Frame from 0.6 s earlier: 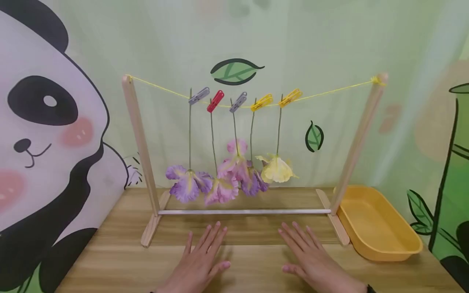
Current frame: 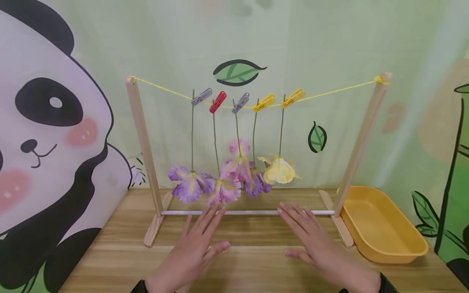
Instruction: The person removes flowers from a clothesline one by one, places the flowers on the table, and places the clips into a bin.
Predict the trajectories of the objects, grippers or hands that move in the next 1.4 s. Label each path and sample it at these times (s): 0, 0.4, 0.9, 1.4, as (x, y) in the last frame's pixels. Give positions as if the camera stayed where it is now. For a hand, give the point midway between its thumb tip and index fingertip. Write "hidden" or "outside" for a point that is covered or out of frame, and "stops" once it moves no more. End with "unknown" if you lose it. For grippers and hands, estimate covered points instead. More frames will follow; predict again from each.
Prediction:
left hand: (224, 218) (223, 197) (218, 170) (211, 147)
right hand: (275, 224) (271, 200) (263, 178) (255, 151)

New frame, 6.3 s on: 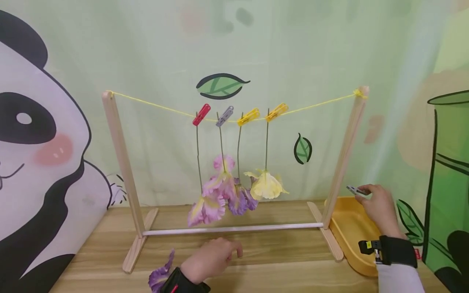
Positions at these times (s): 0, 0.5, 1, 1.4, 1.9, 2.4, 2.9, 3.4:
purple artificial flower: (161, 275) (165, 274) (160, 260) (160, 260) (160, 260) (160, 260) (160, 260) hidden
gray clothespin: (357, 191) (353, 213) (350, 235) (350, 235) (350, 235) (350, 235) hidden hidden
left hand: (233, 249) (230, 257) (232, 246) (230, 231) (229, 212) (228, 202) (220, 190) (206, 173)

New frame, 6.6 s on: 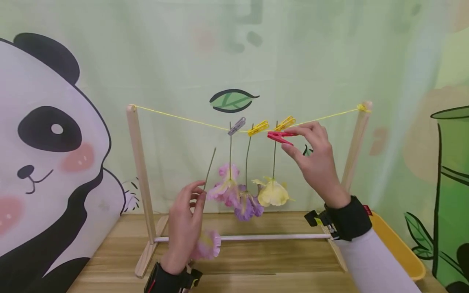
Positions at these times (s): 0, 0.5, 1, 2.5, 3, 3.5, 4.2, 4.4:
pink ruffled artificial flower: (207, 244) (205, 253) (208, 274) (182, 280) (185, 283) (197, 280) stops
red clothespin: (281, 137) (317, 151) (351, 170) (363, 213) (363, 225) (363, 244) (363, 244) hidden
left hand: (205, 185) (212, 192) (230, 215) (245, 271) (245, 271) (250, 257) (245, 215) (242, 210)
right hand: (277, 141) (312, 154) (342, 172) (353, 209) unknown

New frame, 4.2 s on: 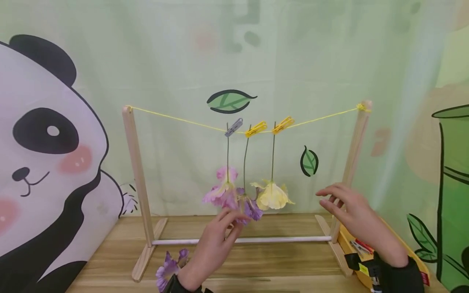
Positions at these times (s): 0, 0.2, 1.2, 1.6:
left hand: (243, 217) (240, 211) (230, 171) (230, 158)
right hand: (308, 194) (294, 194) (257, 141) (240, 126)

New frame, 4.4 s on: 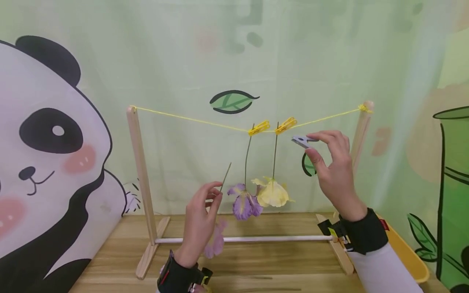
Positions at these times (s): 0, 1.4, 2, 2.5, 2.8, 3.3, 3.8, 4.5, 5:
pink artificial flower: hidden (203, 233) (205, 247) (204, 243) stops
gray clothespin: hidden (380, 183) (367, 220) (364, 232) (362, 242) (362, 242) (362, 242) hidden hidden

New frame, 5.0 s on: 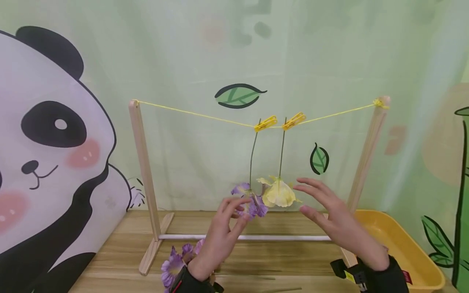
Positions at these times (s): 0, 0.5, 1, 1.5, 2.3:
left hand: (246, 203) (243, 185) (241, 172) (244, 161) unknown
right hand: (290, 193) (281, 177) (273, 142) (265, 125) unknown

